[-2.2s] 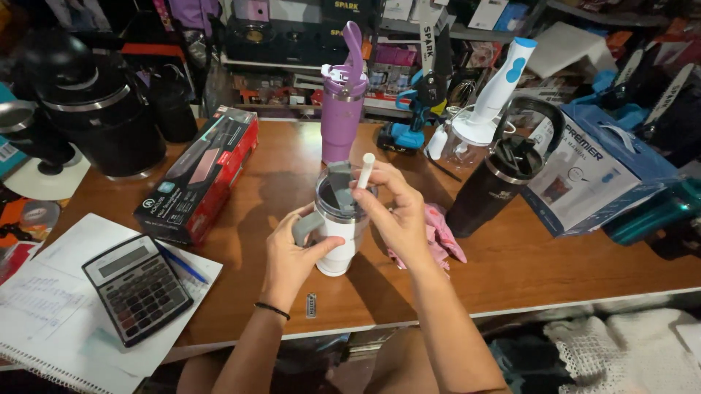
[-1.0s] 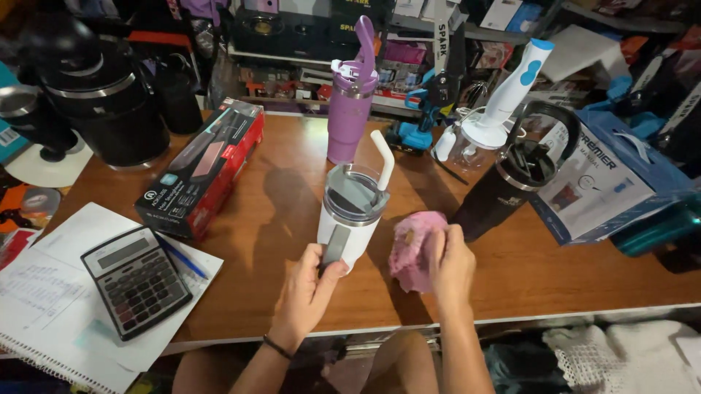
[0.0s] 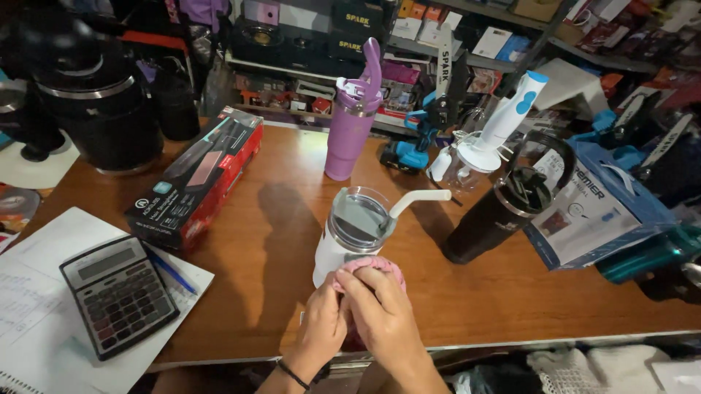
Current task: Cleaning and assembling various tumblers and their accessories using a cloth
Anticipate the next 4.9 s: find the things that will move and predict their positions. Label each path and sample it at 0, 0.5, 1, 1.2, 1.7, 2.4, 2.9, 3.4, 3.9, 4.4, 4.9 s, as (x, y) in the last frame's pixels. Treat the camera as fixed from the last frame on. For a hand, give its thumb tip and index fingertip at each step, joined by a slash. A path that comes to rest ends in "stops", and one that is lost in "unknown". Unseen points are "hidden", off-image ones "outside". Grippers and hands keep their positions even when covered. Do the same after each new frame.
pink cloth: (375, 269) (390, 284) (371, 273) (402, 284) (365, 297) (383, 294) (375, 307) (392, 312) (375, 307) (379, 302) (379, 311)
left hand: (346, 292)/(347, 275) (343, 291)/(344, 273) (344, 289)/(337, 269) (342, 291)/(339, 264) (349, 293)/(336, 269) (342, 296)/(364, 271) (338, 275)/(349, 282) (338, 275)/(341, 275) (332, 272)/(330, 279) (333, 273)/(326, 284) (332, 275)/(329, 270)
right hand: (345, 289)/(339, 273) (344, 283)/(331, 265) (363, 272)/(367, 256) (342, 270)/(335, 255) (372, 277)/(369, 260) (342, 301)/(341, 285) (367, 323)/(362, 307) (344, 319)/(342, 282) (342, 312)/(337, 297) (341, 306)/(338, 282) (356, 315)/(353, 296)

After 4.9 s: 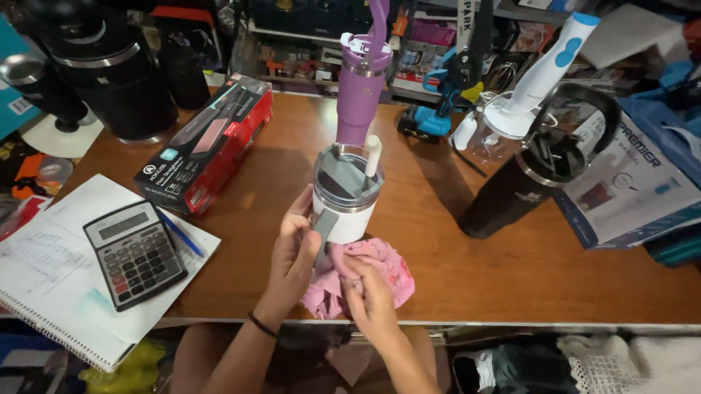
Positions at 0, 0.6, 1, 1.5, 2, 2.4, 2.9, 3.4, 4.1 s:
white tumbler with grey handle and straw: (345, 199) (343, 202) (345, 203) (347, 204) (350, 201) (353, 203) (351, 202) (352, 210) (357, 207)
pink cloth: (367, 276) (333, 296) (339, 292) (336, 304) (363, 299) (398, 266) (387, 256) (386, 239) (405, 257)
left hand: (313, 236)/(313, 231) (315, 237)/(302, 204) (312, 232)/(315, 218) (329, 239)/(332, 250) (344, 241)/(349, 249) (317, 262)/(369, 241) (331, 268)/(365, 228) (340, 239)/(315, 211) (386, 226)/(336, 170)
right hand: (347, 280)/(346, 260) (326, 268)/(320, 246) (343, 283)/(329, 265) (342, 272)/(343, 263) (396, 295)/(405, 272) (349, 285)/(349, 257) (362, 243)/(373, 224) (378, 239)/(391, 216) (391, 238)/(408, 220)

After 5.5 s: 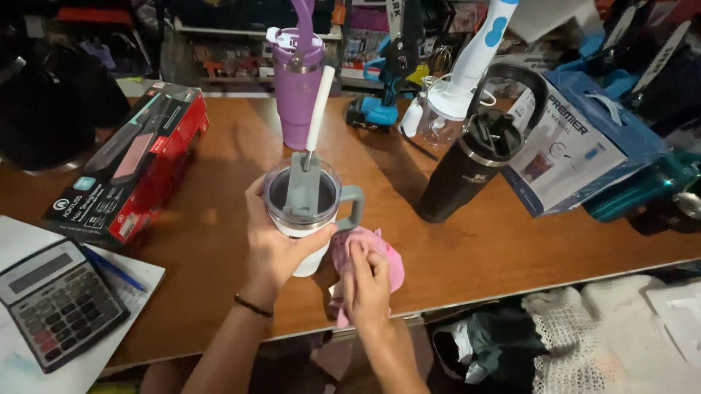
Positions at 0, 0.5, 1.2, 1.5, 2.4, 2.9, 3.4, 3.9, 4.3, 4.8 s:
white tumbler with grey handle and straw: (303, 213) (301, 221) (262, 201) (263, 198) (252, 192) (251, 203) (246, 200) (234, 201) (207, 191) (206, 206)
pink cloth: (370, 263) (373, 267) (366, 272) (317, 281) (372, 224) stops
round white LED light base: hidden hidden (297, 271) (303, 272) (327, 276) (326, 284) (323, 285) (325, 272) (329, 276) (315, 214)
left hand: (332, 229)/(276, 179) (331, 233)/(268, 176) (288, 179)/(234, 159) (291, 189)/(244, 171) (242, 161)/(224, 139) (245, 166)/(215, 153) (236, 162)/(208, 154) (221, 161)/(191, 158) (243, 189)/(163, 161) (242, 204)/(166, 178)
right hand: (348, 260)/(354, 251) (358, 259)/(358, 239) (394, 256)/(401, 235) (293, 276)/(307, 245) (311, 304)/(360, 223) (356, 255)/(318, 243) (290, 281)/(344, 251) (326, 280)/(324, 248) (373, 279)/(313, 244) (343, 202)/(304, 199)

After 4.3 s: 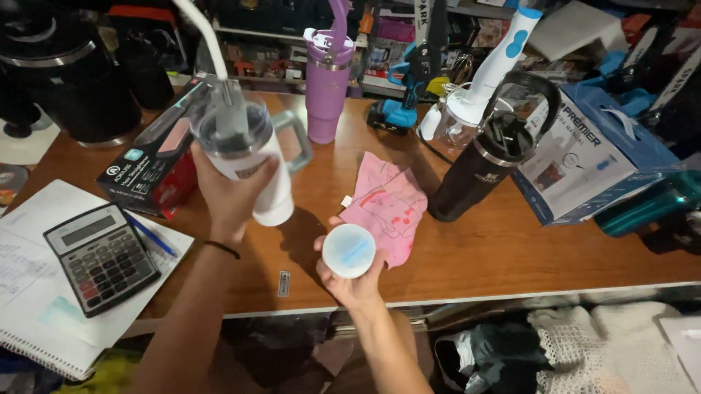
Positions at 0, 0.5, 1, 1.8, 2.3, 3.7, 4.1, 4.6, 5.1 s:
white tumbler with grey handle and straw: (248, 159) (241, 176) (260, 181) stops
round white LED light base: (348, 251) (339, 194) (349, 183) (340, 186) (341, 186) (331, 180) stops
left hand: (279, 161)/(213, 128) (273, 178)/(208, 148) (308, 227)/(259, 196) (351, 199)/(324, 171) (350, 199)/(323, 171) (313, 179)/(324, 173) (318, 174)/(319, 171) (335, 189)/(313, 171) (328, 191)/(310, 176)
right hand: (390, 256)/(335, 220) (366, 184)/(330, 179) (365, 172)/(334, 180) (366, 177)/(344, 177) (358, 185)/(341, 184) (343, 188)/(350, 171) (339, 189)/(337, 172) (339, 190)/(339, 170) (335, 192)/(335, 178)

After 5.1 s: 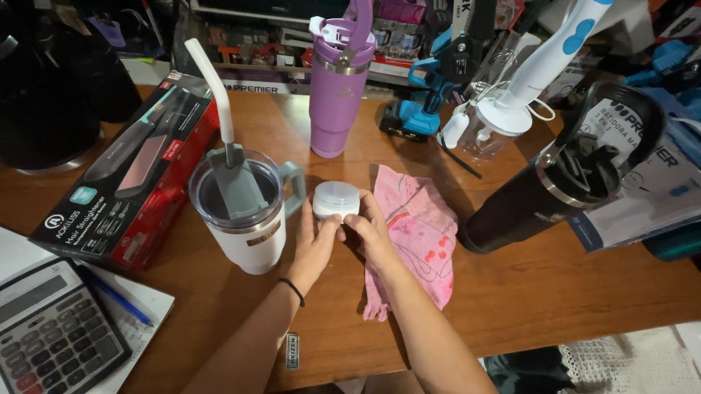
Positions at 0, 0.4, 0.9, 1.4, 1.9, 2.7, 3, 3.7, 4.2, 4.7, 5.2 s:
round white LED light base: (336, 200) (336, 201) (338, 200) (338, 200) (338, 201) (345, 197) (341, 197) (341, 197) (346, 200) (351, 201) (358, 197)
left hand: (334, 214)/(309, 191) (338, 216)/(309, 196) (338, 217)/(313, 192) (337, 214)/(317, 192) (338, 217)/(324, 195) (351, 215)/(330, 189) (344, 210)/(328, 193) (346, 210)/(329, 193) (353, 212)/(330, 188) (365, 227)/(331, 189) (358, 225)/(333, 191)
right hand: (343, 217)/(341, 195) (353, 213)/(344, 197) (360, 203)/(350, 186) (361, 203)/(350, 186) (356, 209)/(343, 195) (362, 202)/(354, 185) (356, 197)/(352, 183) (354, 197)/(348, 183) (354, 193)/(354, 180) (369, 195)/(351, 193) (382, 185)/(352, 189)

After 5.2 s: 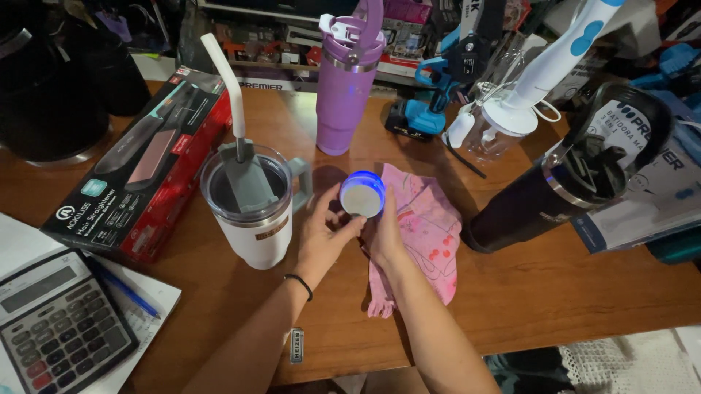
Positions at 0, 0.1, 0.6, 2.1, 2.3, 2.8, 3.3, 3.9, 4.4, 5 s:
pink cloth: (423, 233) (423, 233) (423, 233) (404, 259) (395, 267) (399, 261) (397, 260) (405, 258) (406, 261) (411, 259)
round white LED light base: (363, 195) (363, 196) (359, 208) (335, 218) (341, 215) (337, 215) (339, 218) (343, 217) (341, 215) (350, 219)
left hand: (361, 222)/(337, 188) (361, 222)/(338, 187) (334, 194)/(342, 195) (330, 190)/(348, 189) (336, 184)/(355, 186) (332, 189)/(348, 194) (339, 193)/(359, 196) (342, 188)/(358, 190) (331, 189)/(343, 191) (348, 196)/(356, 195)
right hand: (387, 183)/(356, 187) (387, 184)/(357, 188) (381, 188)/(348, 211) (346, 222)/(346, 212) (355, 215)/(350, 204) (340, 224)/(335, 218) (344, 222)/(339, 215) (353, 218)/(352, 212) (351, 221)/(357, 221) (367, 207)/(371, 201)

